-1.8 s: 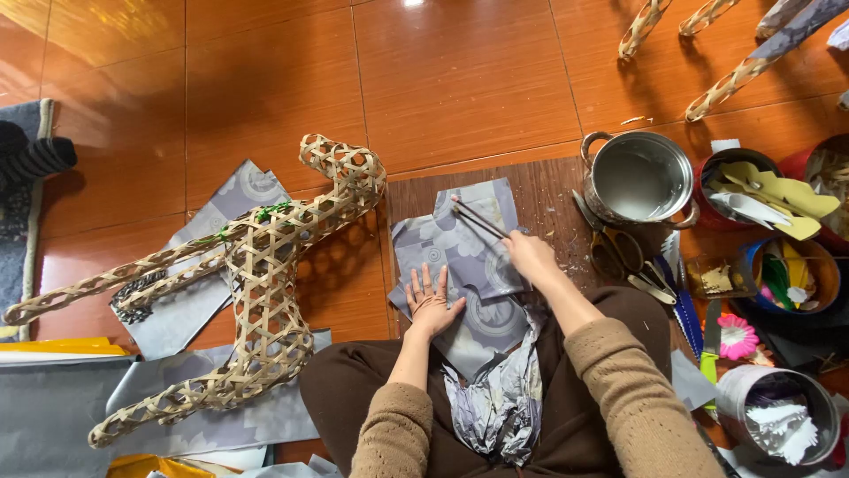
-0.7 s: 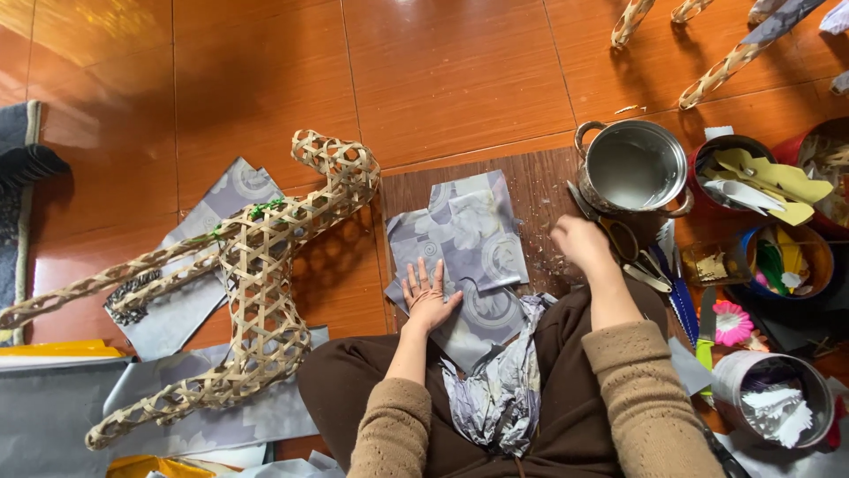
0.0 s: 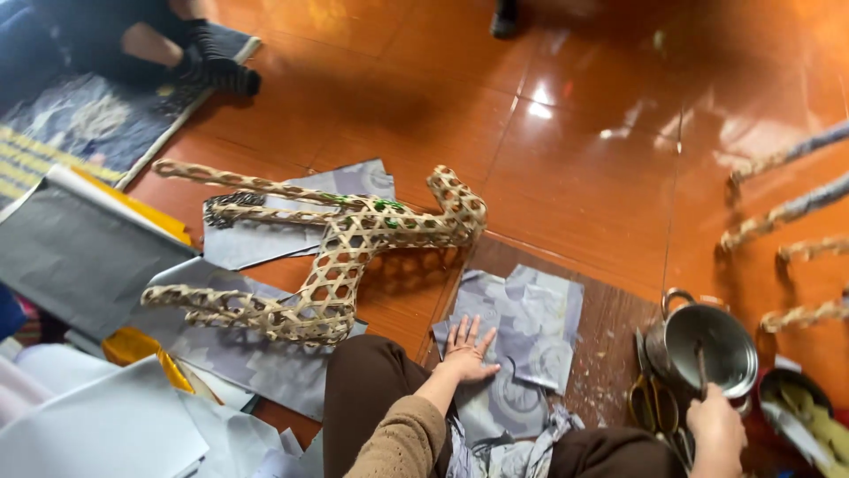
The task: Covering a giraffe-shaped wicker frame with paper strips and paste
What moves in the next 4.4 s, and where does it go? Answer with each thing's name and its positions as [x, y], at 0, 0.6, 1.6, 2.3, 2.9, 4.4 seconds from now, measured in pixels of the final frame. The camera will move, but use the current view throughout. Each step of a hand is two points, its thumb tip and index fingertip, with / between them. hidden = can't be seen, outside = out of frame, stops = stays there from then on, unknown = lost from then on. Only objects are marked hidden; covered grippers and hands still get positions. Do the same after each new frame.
pair of wooden chopsticks: [702, 372] [686, 372] [677, 363] [673, 368] [672, 368] [695, 379]
notched piece of grey patterned paper: [515, 325] [507, 335] [510, 344] [510, 344] [508, 341] [520, 341]
left hand: [499, 369]/[495, 328] [485, 331]/[485, 323] [465, 346]/[467, 343] [460, 353]/[463, 355] [458, 355]/[462, 355] [465, 360]/[470, 359]
right hand: [696, 401]/[706, 388] [678, 399]/[685, 389] [671, 400]/[665, 386] [665, 391]/[661, 385] [668, 385]/[656, 382] [719, 388]/[691, 364]

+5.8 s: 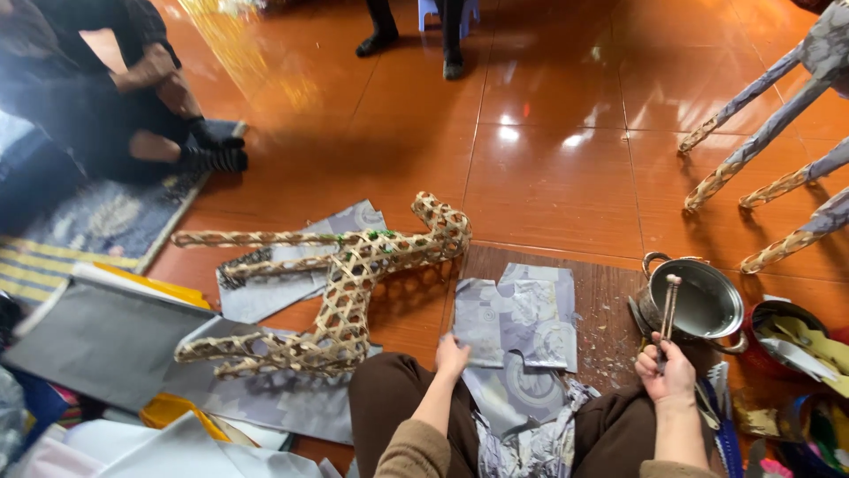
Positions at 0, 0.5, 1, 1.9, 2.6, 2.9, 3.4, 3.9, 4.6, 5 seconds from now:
pair of wooden chopsticks: [667, 315] [645, 294] [491, 322] [475, 296] [495, 326] [494, 301] [475, 365] [529, 334] [496, 327] [498, 317]
right hand: [660, 337]/[654, 333] [650, 333]/[637, 327] [536, 373]/[513, 346] [503, 337]/[488, 314] [526, 373]/[516, 338] [521, 347]/[519, 321] [502, 424]/[500, 398] [533, 395]/[533, 365] [514, 362]/[514, 346] [516, 358]/[516, 338]

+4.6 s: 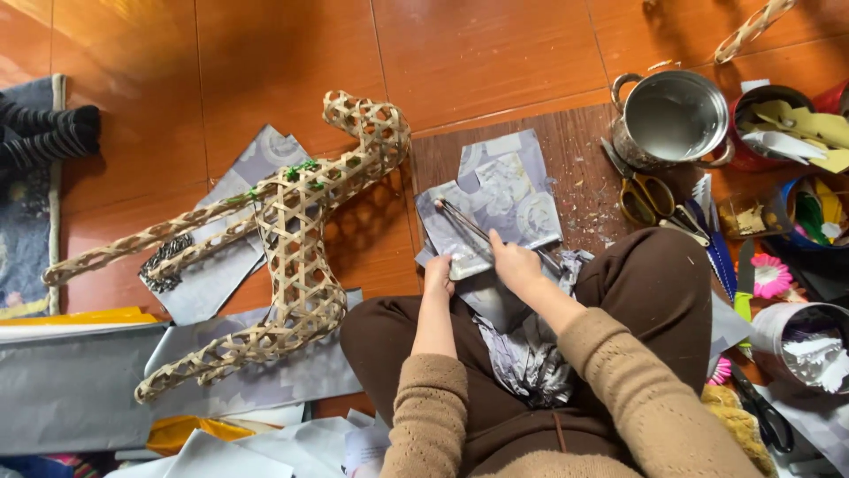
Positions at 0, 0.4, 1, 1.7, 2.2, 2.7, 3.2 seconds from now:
pair of wooden chopsticks: [467, 227] [466, 214] [563, 196] [570, 168] [674, 124] [694, 158] [694, 158]
left hand: [452, 254]/[450, 253] [452, 253]/[447, 253] [449, 249]/[436, 249] [444, 249]/[437, 245] [449, 242]/[444, 241] [464, 239]/[451, 233] [475, 248]/[468, 237]
right hand: [497, 251]/[491, 234] [497, 244]/[491, 224] [598, 217]/[587, 205] [605, 199]/[594, 190] [639, 161]/[629, 163] [636, 190]/[616, 191] [506, 250]/[485, 269]

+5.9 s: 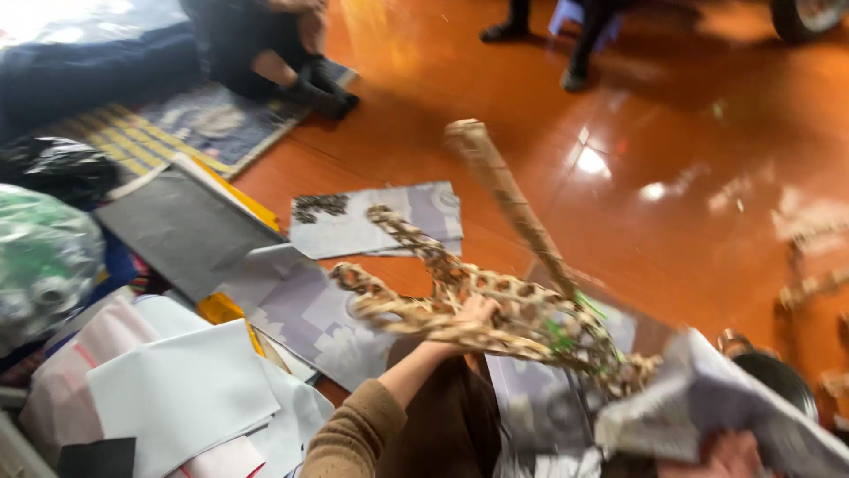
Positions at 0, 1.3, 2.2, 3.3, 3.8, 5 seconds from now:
giraffe-shaped wicker frame: [511, 319] [499, 324] [495, 337] [499, 339] [514, 328] [516, 330]
notched piece of grey patterned paper: [703, 405] [552, 311] [543, 317] [552, 348] [561, 338] [564, 348]
left hand: [506, 336]/[501, 314] [506, 299]/[522, 296] [483, 280]/[493, 275] [492, 306]/[489, 306] [506, 296]/[502, 300] [501, 292]/[494, 278]
right hand: [719, 471]/outside [516, 352]/[503, 327] [525, 350]/[513, 333] [640, 343]/[628, 335] [626, 332]/[622, 344] [541, 346]/[558, 311]

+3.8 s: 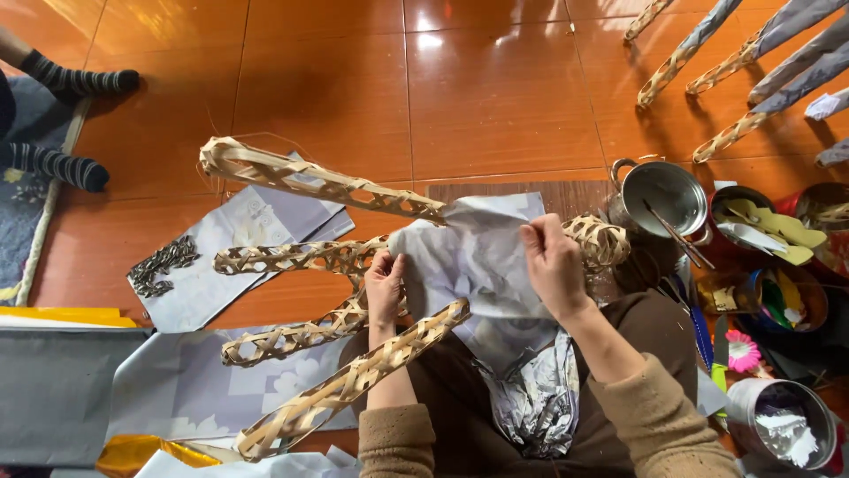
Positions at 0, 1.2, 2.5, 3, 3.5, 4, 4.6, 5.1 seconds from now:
notched piece of grey patterned paper: [475, 263] [482, 268] [484, 261] [482, 255] [489, 247] [480, 246] [483, 230] [477, 225]
left hand: [406, 251]/[405, 256] [399, 250]/[385, 239] [447, 218]/[449, 213] [428, 270]/[418, 244] [450, 234]/[459, 228] [444, 223]/[445, 235] [450, 250]/[452, 220] [462, 276]/[465, 269]
right hand: [525, 227]/[527, 239] [461, 282]/[459, 239] [463, 297]/[460, 240] [465, 287]/[461, 239] [464, 282]/[455, 232] [461, 275]/[457, 231] [463, 256]/[466, 210] [458, 235]/[461, 195]

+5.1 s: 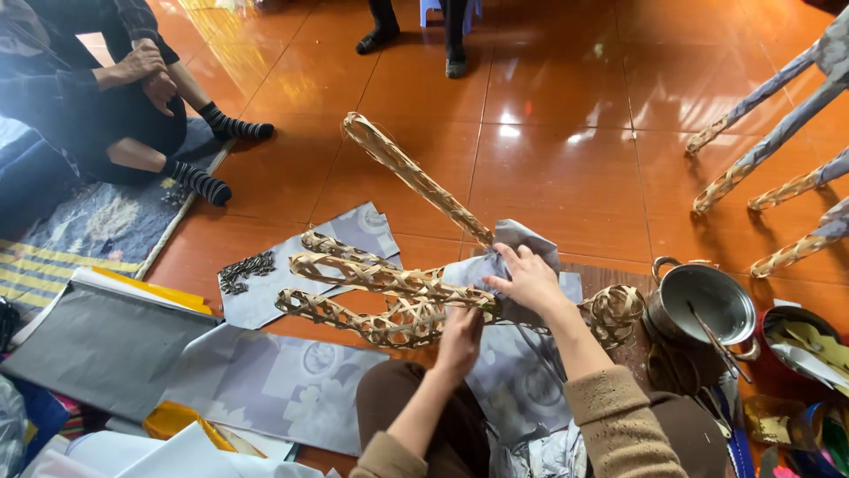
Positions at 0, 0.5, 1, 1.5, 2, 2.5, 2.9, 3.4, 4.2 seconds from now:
giraffe-shaped wicker frame: [458, 303] [453, 302] [448, 297] [451, 298] [448, 314] [454, 311] [453, 310] [451, 315] [453, 321]
notched piece of grey patterned paper: [504, 275] [501, 273] [501, 271] [503, 272] [501, 301] [512, 322] stops
left hand: [483, 318]/[487, 312] [521, 330]/[493, 306] [529, 360]/[511, 331] [463, 315]/[474, 311] [485, 297]/[480, 272] [508, 294]/[489, 290] [510, 297]/[504, 294] [512, 300]/[495, 293] [518, 302]/[495, 297]
right hand: [485, 279]/[495, 247] [482, 272]/[494, 242] [486, 271]/[497, 240] [484, 275]/[496, 244] [485, 316]/[497, 281] [566, 308]/[594, 282] [557, 298]/[554, 292] [549, 280]/[554, 274] [551, 289]/[554, 273]

